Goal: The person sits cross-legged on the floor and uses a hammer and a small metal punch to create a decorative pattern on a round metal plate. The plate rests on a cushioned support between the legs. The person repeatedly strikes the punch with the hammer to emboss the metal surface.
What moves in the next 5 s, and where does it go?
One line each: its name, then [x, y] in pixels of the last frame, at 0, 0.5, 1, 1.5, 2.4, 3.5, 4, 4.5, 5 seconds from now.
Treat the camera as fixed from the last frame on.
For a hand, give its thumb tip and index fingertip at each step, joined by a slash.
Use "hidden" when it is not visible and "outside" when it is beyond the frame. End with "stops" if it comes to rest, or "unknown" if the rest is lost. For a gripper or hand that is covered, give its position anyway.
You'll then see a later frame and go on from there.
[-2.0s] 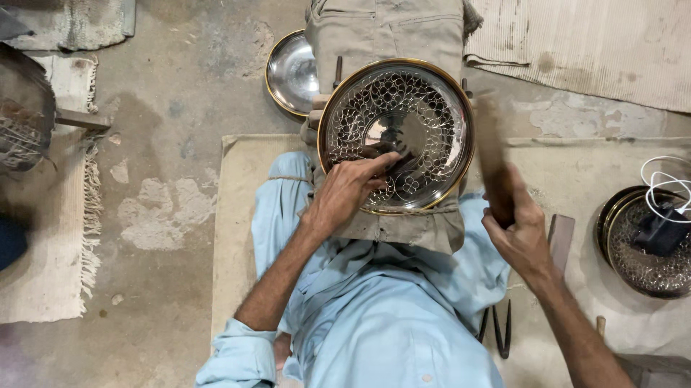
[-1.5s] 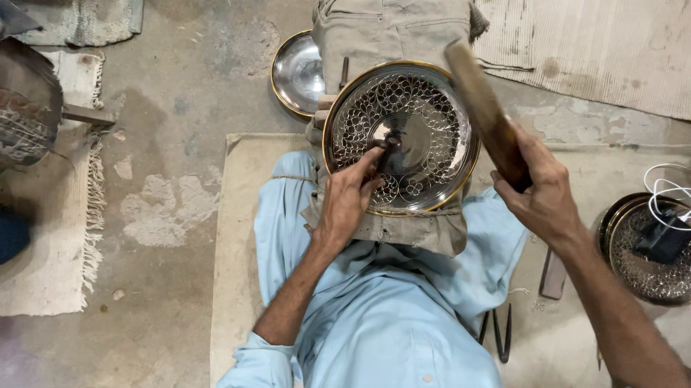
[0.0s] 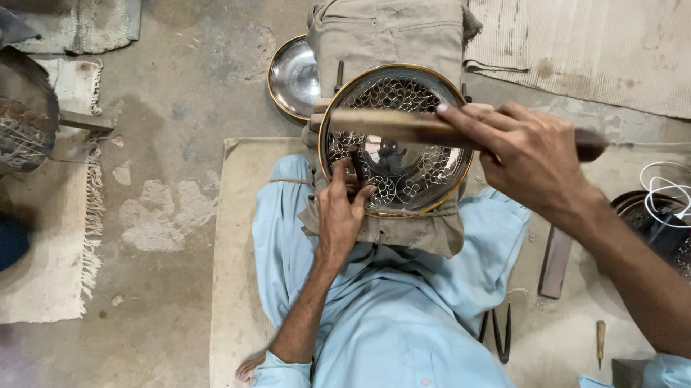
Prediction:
long wooden mallet stick: [459, 131] [491, 132] [457, 121] [471, 142] [484, 186] [470, 238] [473, 207] [503, 161] [481, 152]
small dark metal punch: [357, 168] [363, 159] [363, 160] [379, 156] [399, 166] [416, 186] [403, 171] [395, 163] [377, 157]
left hand: [371, 184]/[353, 157] [374, 177]/[356, 146] [375, 176]/[358, 148] [381, 182]/[377, 152] [386, 189]/[400, 158] [387, 193]/[419, 180] [382, 190]/[405, 160] [380, 186]/[391, 155] [376, 182]/[371, 147]
right hand: [486, 139]/[445, 111] [504, 137]/[458, 118] [480, 130]/[447, 100] [494, 157]/[467, 121] [500, 211]/[500, 169] [467, 275]/[484, 236] [481, 246]/[493, 203] [498, 204]/[520, 155] [499, 180]/[484, 137]

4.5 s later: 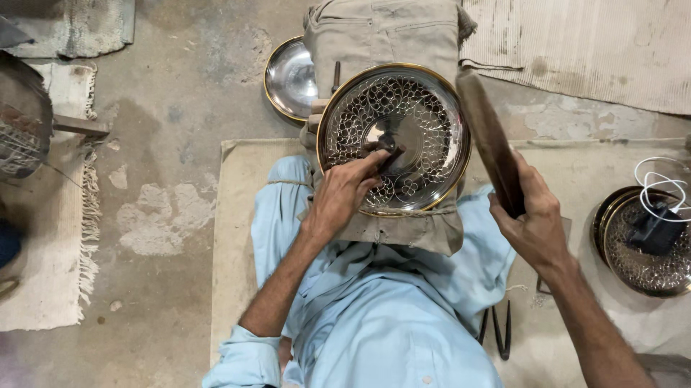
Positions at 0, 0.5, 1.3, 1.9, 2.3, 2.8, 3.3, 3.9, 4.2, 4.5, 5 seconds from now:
long wooden mallet stick: [497, 154] [475, 146] [458, 128] [458, 129] [482, 171] [484, 236] [498, 243] [465, 233] [470, 233] [496, 230] [500, 215]
small dark metal punch: [390, 160] [372, 153] [361, 159] [360, 163] [393, 161] [418, 184] [420, 184] [421, 183] [415, 181] [407, 173] [406, 170]
left hand: [376, 182]/[385, 151] [371, 178]/[365, 144] [369, 181]/[356, 149] [370, 184]/[354, 153] [387, 179]/[396, 148] [395, 194]/[424, 178] [390, 191]/[421, 175] [391, 191]/[418, 175] [390, 192]/[415, 174] [390, 190]/[412, 165] [384, 187]/[407, 159]
right hand: [493, 197]/[512, 147] [493, 173]/[476, 130] [477, 146]/[456, 102] [481, 159]/[457, 111] [491, 216]/[498, 170] [467, 266]/[491, 232] [460, 260]/[489, 246] [448, 268]/[468, 238] [455, 265]/[477, 241] [460, 254]/[484, 231] [469, 244]/[492, 219]

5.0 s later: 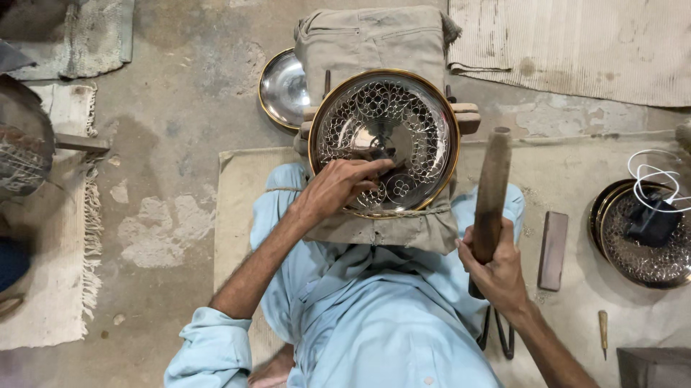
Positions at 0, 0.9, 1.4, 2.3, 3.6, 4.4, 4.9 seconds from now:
long wooden mallet stick: [488, 209] [482, 226] [488, 217] [473, 194] [448, 119] [428, 118] [437, 121]
small dark metal punch: [393, 170] [397, 177] [394, 175] [360, 155] [355, 156] [346, 160] [356, 159]
left hand: [373, 188]/[393, 159] [378, 189]/[401, 170] [378, 192]/[397, 166] [365, 174]/[356, 140] [363, 173]/[350, 146] [358, 171]/[342, 150] [364, 172]/[355, 149]
right hand: [460, 240]/[481, 214] [465, 252]/[484, 230] [466, 247]/[483, 221] [459, 236]/[478, 199] [471, 138]/[440, 96] [454, 137]/[421, 98] [471, 148]/[452, 101]

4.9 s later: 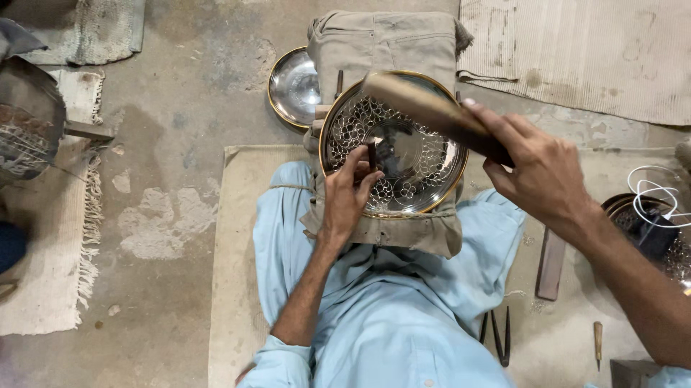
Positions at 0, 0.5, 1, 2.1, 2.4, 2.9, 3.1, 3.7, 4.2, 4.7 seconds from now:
long wooden mallet stick: [459, 126] [490, 170] [514, 196] [487, 152] [464, 133] [489, 179] [493, 205] [484, 174] [471, 130] [467, 125]
small dark metal punch: [371, 158] [402, 168] [411, 173] [378, 156] [374, 160] [389, 159] [400, 163] [385, 160] [377, 168] [371, 169]
left hand: [378, 172]/[372, 148] [392, 182]/[406, 158] [393, 186]/[413, 163] [382, 177]/[374, 149] [381, 176]/[373, 149] [384, 181]/[388, 149] [392, 185]/[402, 152] [387, 188]/[381, 154] [384, 186]/[373, 159] [385, 185]/[365, 160]
right hand: [490, 156]/[476, 108] [509, 201]/[499, 154] [502, 209]/[536, 174] [506, 158]/[477, 132] [493, 161]/[483, 114] [496, 221]/[510, 172] [497, 238]/[506, 201] [491, 204]/[495, 159] [488, 145]/[463, 106] [486, 134]/[448, 100]

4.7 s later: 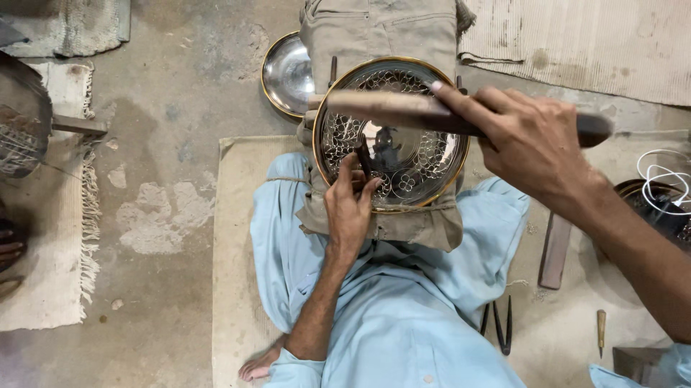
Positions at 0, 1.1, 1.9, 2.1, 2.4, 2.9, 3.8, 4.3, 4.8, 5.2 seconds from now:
long wooden mallet stick: [462, 115] [486, 131] [487, 209] [498, 196] [487, 161] [468, 115] [483, 144] [499, 204] [485, 224] [474, 213]
small dark metal punch: [364, 163] [382, 157] [414, 182] [386, 156] [372, 156] [372, 158] [395, 152] [424, 179] [428, 188] [421, 170]
left hand: [379, 178]/[358, 153] [385, 179]/[380, 149] [380, 196]/[417, 175] [383, 176]/[386, 146] [378, 178]/[368, 148] [382, 177]/[367, 148] [394, 172]/[397, 141] [402, 189]/[432, 172] [406, 186]/[434, 178] [401, 185]/[425, 162]
right hand: [482, 124]/[441, 89] [505, 154]/[481, 107] [499, 235]/[500, 197] [504, 226]/[511, 182] [502, 190]/[493, 142] [485, 137]/[462, 92] [492, 181]/[511, 146] [494, 227]/[510, 211] [482, 243]/[499, 225] [485, 245]/[490, 217]

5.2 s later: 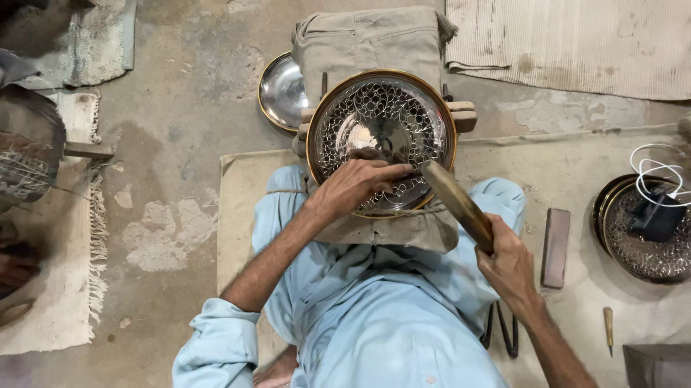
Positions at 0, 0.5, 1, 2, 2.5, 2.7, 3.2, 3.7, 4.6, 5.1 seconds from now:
long wooden mallet stick: [468, 214] [501, 172] [500, 200] [496, 212] [473, 215] [472, 210] [470, 199] [459, 182] [463, 209] [459, 200]
small dark metal punch: [409, 174] [393, 166] [405, 173] [403, 175] [388, 169] [388, 173] [388, 172] [377, 164] [389, 170] [386, 175]
left hand: [391, 189]/[413, 166] [387, 185]/[396, 152] [390, 192]/[410, 163] [387, 192]/[408, 168] [380, 189]/[392, 157] [373, 193]/[389, 161] [374, 194]/[390, 162] [370, 187]/[377, 155] [375, 193]/[389, 162] [374, 194]/[390, 164]
right hand: [481, 245]/[483, 217] [488, 211]/[512, 163] [480, 233]/[500, 203] [481, 237]/[500, 209] [483, 251]/[489, 211] [469, 245]/[485, 206] [482, 224]/[491, 179] [484, 219]/[473, 165] [485, 244]/[476, 196] [485, 230]/[475, 186]

